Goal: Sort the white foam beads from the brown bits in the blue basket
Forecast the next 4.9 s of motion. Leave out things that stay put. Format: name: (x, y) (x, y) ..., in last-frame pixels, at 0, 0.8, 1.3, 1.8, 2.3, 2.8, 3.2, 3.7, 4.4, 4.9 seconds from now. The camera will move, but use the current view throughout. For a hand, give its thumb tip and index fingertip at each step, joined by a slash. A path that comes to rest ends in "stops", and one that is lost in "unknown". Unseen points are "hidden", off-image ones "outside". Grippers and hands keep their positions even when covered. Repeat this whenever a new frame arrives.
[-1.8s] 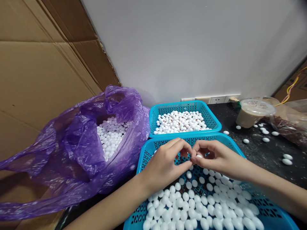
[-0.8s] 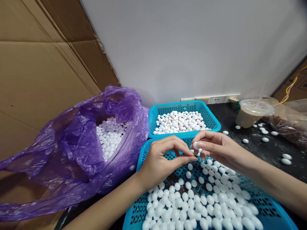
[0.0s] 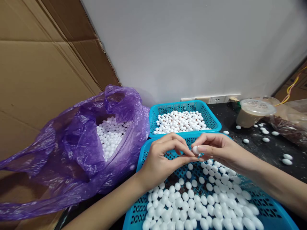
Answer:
white foam bead: (196, 150) (195, 152) (194, 149) (192, 161) hidden hidden hidden hidden hidden hidden
white foam bead: hidden hidden hidden hidden hidden hidden hidden hidden (190, 173) (192, 143)
left hand: (196, 160)/(192, 158) (194, 158)/(188, 156) (190, 154)/(185, 154) (190, 150)/(182, 151) (187, 145)/(180, 148) (179, 163)/(180, 163) (179, 162)/(180, 164) (180, 161)/(182, 161) (189, 158)/(189, 159) (191, 154)/(191, 154)
right hand: (198, 150)/(195, 150) (197, 153)/(195, 153) (197, 151)/(194, 149) (193, 166)/(191, 163) (202, 139)/(198, 128) (198, 146)/(196, 144) (196, 150)/(193, 150) (199, 188)/(196, 182) (195, 176)/(194, 171) (196, 145)/(193, 143)

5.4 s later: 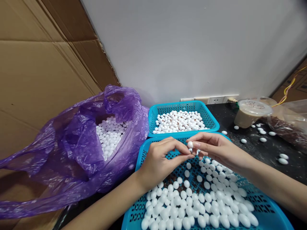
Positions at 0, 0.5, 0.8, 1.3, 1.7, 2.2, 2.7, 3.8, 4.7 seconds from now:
white foam bead: (190, 145) (190, 147) (191, 147) (192, 151) (192, 153) (188, 158) hidden hidden hidden
left hand: (191, 157)/(190, 157) (191, 157)/(189, 156) (192, 156)/(190, 144) (191, 157)/(197, 148) (190, 157)/(197, 152) (190, 163)/(189, 146) (181, 151)/(182, 144) (181, 174)/(182, 176) (186, 179)/(185, 181)
right hand: (194, 145)/(189, 146) (195, 148)/(189, 148) (195, 149)/(190, 148) (195, 152)/(190, 149) (195, 154)/(192, 153) (193, 165)/(188, 158) (199, 141)/(195, 123) (206, 183)/(195, 179) (209, 179)/(202, 176)

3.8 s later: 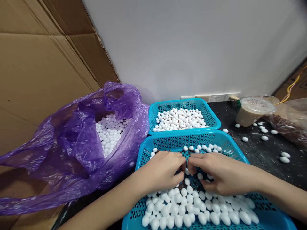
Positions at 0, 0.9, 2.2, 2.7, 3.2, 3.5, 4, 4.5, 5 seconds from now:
left hand: (181, 171)/(183, 174) (186, 177)/(186, 179) (180, 179)/(186, 181) (183, 175)/(186, 180) (191, 164)/(190, 166) (189, 146)/(189, 150) (187, 143)/(186, 148) (187, 145)/(187, 150) (187, 145)/(187, 151)
right hand: (207, 180)/(196, 177) (210, 177)/(203, 174) (192, 156)/(187, 160) (192, 155)/(187, 157) (193, 145)/(190, 148) (194, 144)/(191, 145) (194, 149)/(191, 143) (193, 153)/(191, 148) (193, 156)/(192, 152)

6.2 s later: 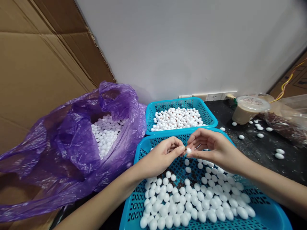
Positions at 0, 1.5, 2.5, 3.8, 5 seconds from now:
white foam bead: (189, 151) (188, 154) (188, 147) (188, 153) (180, 130)
left hand: (186, 147)/(185, 152) (188, 151)/(186, 155) (179, 135)/(177, 141) (186, 155)/(187, 155) (169, 143)/(175, 144)
right hand: (190, 156)/(191, 147) (191, 159)/(193, 147) (189, 152)/(188, 140) (191, 158)/(193, 147) (195, 140)/(192, 121)

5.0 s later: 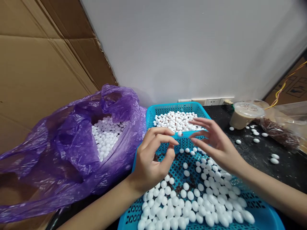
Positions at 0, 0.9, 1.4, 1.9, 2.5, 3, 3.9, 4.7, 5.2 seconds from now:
left hand: (170, 146)/(176, 147) (174, 166)/(178, 169) (178, 167)/(180, 169) (175, 168)/(179, 170) (182, 163)/(182, 164) (183, 146)/(182, 148) (188, 157)/(188, 156) stops
right hand: (195, 143)/(192, 125) (196, 171)/(189, 173) (197, 176)/(191, 176) (196, 165)/(191, 167) (203, 168)/(195, 172) (193, 152)/(197, 146) (194, 149)/(189, 146) (193, 154)/(190, 151) (192, 154)/(189, 152)

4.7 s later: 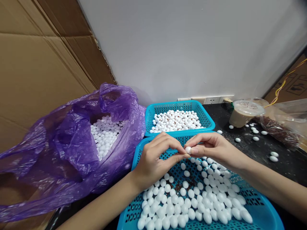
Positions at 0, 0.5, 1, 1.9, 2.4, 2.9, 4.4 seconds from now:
white foam bead: (188, 150) (188, 150) (188, 146) (188, 139) hidden hidden hidden
left hand: (187, 156)/(184, 155) (186, 155)/(185, 155) (186, 153)/(182, 151) (185, 153)/(183, 152) (186, 157)/(183, 157) (179, 159)/(180, 160) (178, 156)/(183, 156)
right hand: (192, 153)/(189, 150) (191, 153)/(188, 151) (192, 149)/(187, 144) (190, 141)/(187, 136) (197, 130)/(193, 115) (191, 141)/(188, 138) (191, 163)/(189, 159)

